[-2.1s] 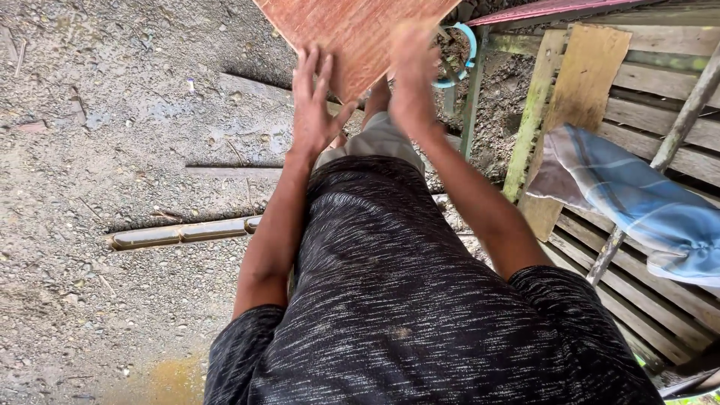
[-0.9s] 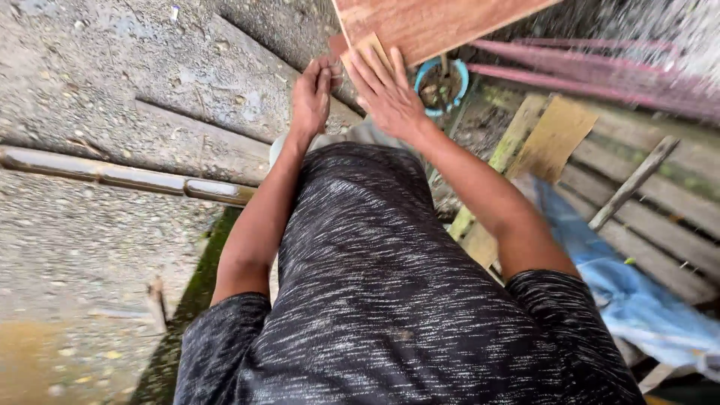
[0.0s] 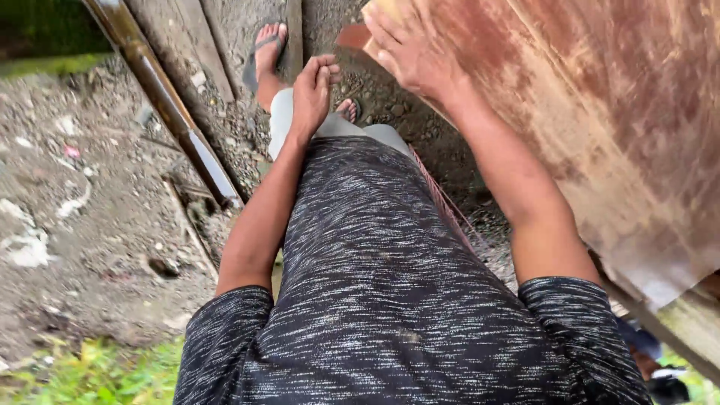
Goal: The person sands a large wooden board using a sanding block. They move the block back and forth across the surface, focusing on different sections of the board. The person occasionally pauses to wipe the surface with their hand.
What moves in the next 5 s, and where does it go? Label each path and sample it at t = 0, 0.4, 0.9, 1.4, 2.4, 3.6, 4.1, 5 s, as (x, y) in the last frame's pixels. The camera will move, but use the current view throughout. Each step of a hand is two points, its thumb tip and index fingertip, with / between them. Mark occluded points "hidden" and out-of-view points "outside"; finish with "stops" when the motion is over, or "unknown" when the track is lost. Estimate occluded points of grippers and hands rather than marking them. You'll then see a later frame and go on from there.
tan sandpaper block: (384, 19) (370, 35) (379, 45) (376, 39) (378, 61) (406, 66) (448, 102) (361, 29)
left hand: (323, 66)/(335, 61) (314, 97)/(322, 89) (320, 99)/(328, 91) (318, 99)/(326, 91) (320, 97)/(328, 89) (329, 65)/(325, 40) (360, 43)/(365, 34) (326, 45)/(335, 35)
right hand: (375, 53)/(364, 16) (370, 51)/(348, 21) (374, 81)/(359, 51) (371, 63)/(347, 36) (398, 101)/(355, 79) (423, 96)/(386, 83) (435, 131)/(436, 106) (368, 50)/(349, 34)

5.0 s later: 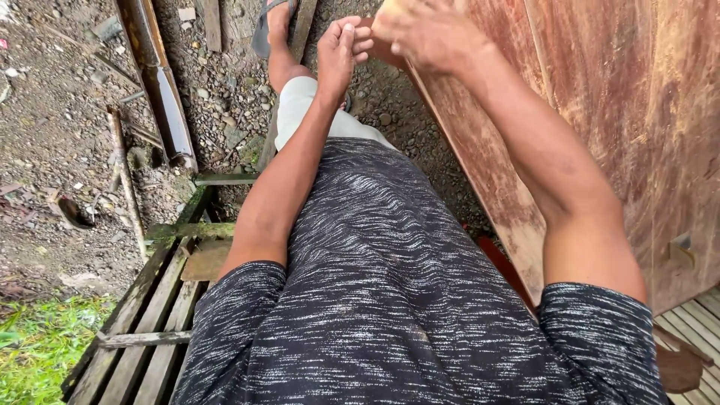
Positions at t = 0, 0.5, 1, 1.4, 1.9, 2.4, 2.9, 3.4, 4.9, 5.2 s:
tan sandpaper block: (390, 18) (388, 19) (474, 104) (527, 156) (521, 141) (365, 37) (395, 6) (407, 8) (402, 3) (403, 2)
left hand: (348, 23)/(360, 17) (341, 25)/(351, 20) (384, 52)/(385, 13) (393, 36)/(397, 26) (384, 10)/(384, 17) (374, 34)/(363, 12) (414, 10)/outside (423, 5)/outside (415, 4)/(398, 9) (418, 6)/outside

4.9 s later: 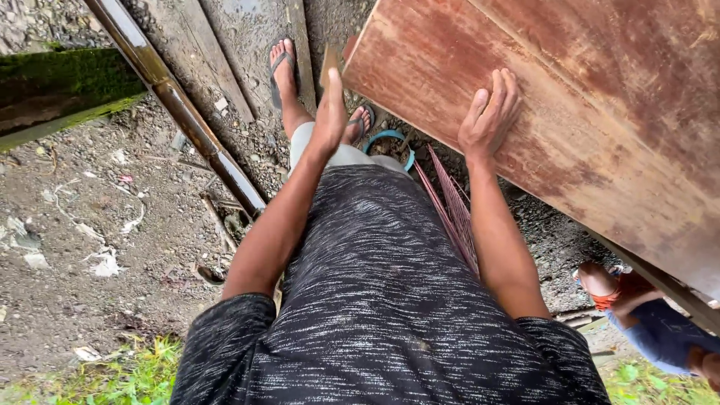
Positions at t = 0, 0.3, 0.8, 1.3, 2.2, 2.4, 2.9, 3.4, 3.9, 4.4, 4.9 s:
left hand: (332, 71)/(338, 62) (337, 69)/(334, 51) (341, 65)/(349, 59) (322, 73)/(339, 60) (322, 69)/(328, 59) (321, 67)/(337, 60) (320, 63)/(347, 85) (342, 52)/(341, 61) (339, 54)/(339, 60) (325, 65)/(334, 73) (321, 63)/(345, 59)

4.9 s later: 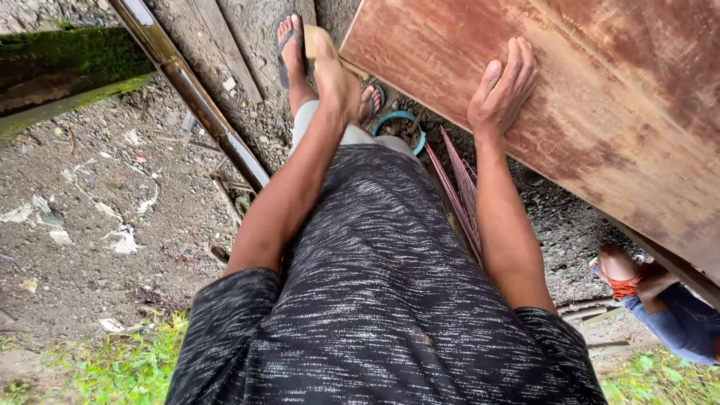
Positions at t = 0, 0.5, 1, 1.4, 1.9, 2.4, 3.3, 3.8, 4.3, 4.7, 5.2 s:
tan sandpaper block: (322, 46) (324, 38) (333, 30) (294, 31) (331, 41) (325, 43) (329, 33) (335, 21) (327, 31) (323, 38) (325, 25)
left hand: (320, 39)/(347, 34) (324, 32)/(333, 40) (337, 22)/(345, 39) (294, 23)/(314, 39) (326, 31)/(362, 57) (324, 31)/(338, 36) (331, 15)/(353, 31) (341, 9)/(352, 27) (327, 16)/(338, 18) (321, 27)/(337, 29) (331, 8)/(345, 30)

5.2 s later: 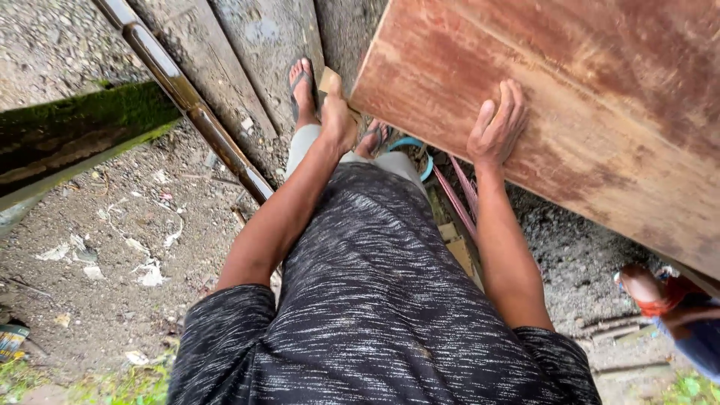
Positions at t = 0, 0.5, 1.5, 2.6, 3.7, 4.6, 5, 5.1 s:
tan sandpaper block: (332, 84) (347, 93) (332, 95) (337, 71) (328, 90) (345, 61) (335, 45) (331, 42)
left hand: (336, 71)/(349, 86) (351, 87)/(372, 115) (331, 83)/(350, 79) (340, 65)/(347, 71) (320, 83)/(332, 77) (352, 84)/(358, 83) (346, 61)/(348, 70) (338, 51)/(346, 66)
right hand: (491, 104)/(501, 82) (490, 114)/(504, 91) (492, 104)/(503, 83) (492, 104)/(502, 83) (495, 103)/(506, 81) (380, 117)/(413, 104) (342, 94)/(388, 87) (357, 96)/(389, 92)

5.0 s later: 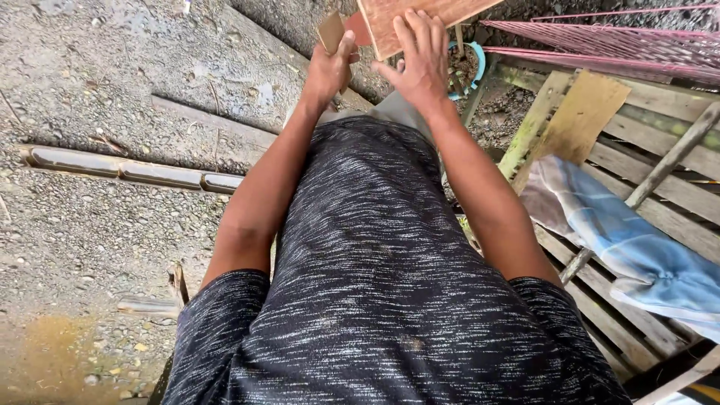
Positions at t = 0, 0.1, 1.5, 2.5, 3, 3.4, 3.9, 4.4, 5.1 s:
tan sandpaper block: (331, 34) (327, 34) (409, 49) (481, 8) outside outside outside outside outside
left hand: (350, 34)/(355, 42) (340, 32)/(352, 41) (416, 22)/(399, 40) outside outside outside outside outside outside
right hand: (368, 65)/(397, 16) (381, 51)/(402, 18) (389, 70)/(424, 11) (447, 15)/outside outside outside outside outside outside

